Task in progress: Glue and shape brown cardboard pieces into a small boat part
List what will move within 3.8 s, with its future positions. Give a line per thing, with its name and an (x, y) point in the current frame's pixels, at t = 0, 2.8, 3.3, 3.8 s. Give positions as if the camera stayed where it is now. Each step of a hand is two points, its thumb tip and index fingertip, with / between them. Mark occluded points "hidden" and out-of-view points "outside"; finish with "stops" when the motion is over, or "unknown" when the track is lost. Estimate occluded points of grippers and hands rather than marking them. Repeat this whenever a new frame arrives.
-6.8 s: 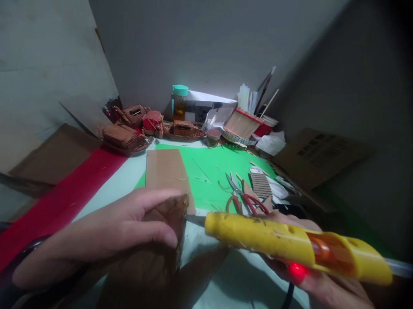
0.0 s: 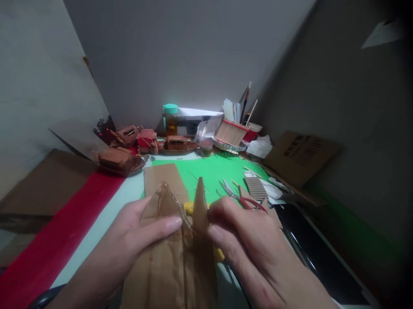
folded brown cardboard boat hull: (173, 266) (189, 270) (192, 270) (194, 273)
right hand: (214, 225)/(217, 239) (202, 234)/(217, 243) (200, 231)/(216, 242) (197, 226)/(212, 237)

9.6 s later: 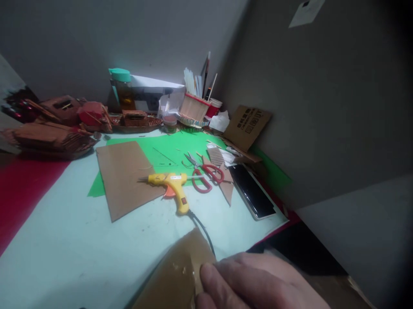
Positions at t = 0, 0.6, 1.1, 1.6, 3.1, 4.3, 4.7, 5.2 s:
folded brown cardboard boat hull: hidden hidden (144, 277) hidden (148, 159) (150, 178) (135, 181) (129, 175)

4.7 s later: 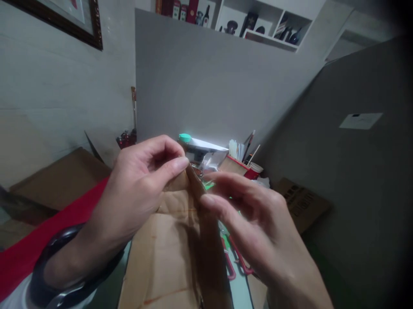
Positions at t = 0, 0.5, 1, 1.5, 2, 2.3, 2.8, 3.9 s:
folded brown cardboard boat hull: (176, 253) (174, 248) (176, 250) (182, 251) (183, 246) (176, 226) (184, 232) (191, 240)
left hand: (190, 160)/(188, 166) (185, 154)/(186, 160) (188, 155)/(187, 159) (191, 156)/(187, 165) (202, 154)/(190, 164) (200, 152)/(191, 162) (213, 175)/(203, 164) unknown
right hand: (201, 195)/(202, 196) (207, 197)/(210, 213) (209, 205)/(216, 219) (210, 204)/(218, 219) (203, 205)/(217, 213) (189, 205)/(204, 195) (188, 216)/(190, 183) (210, 194)/(219, 145)

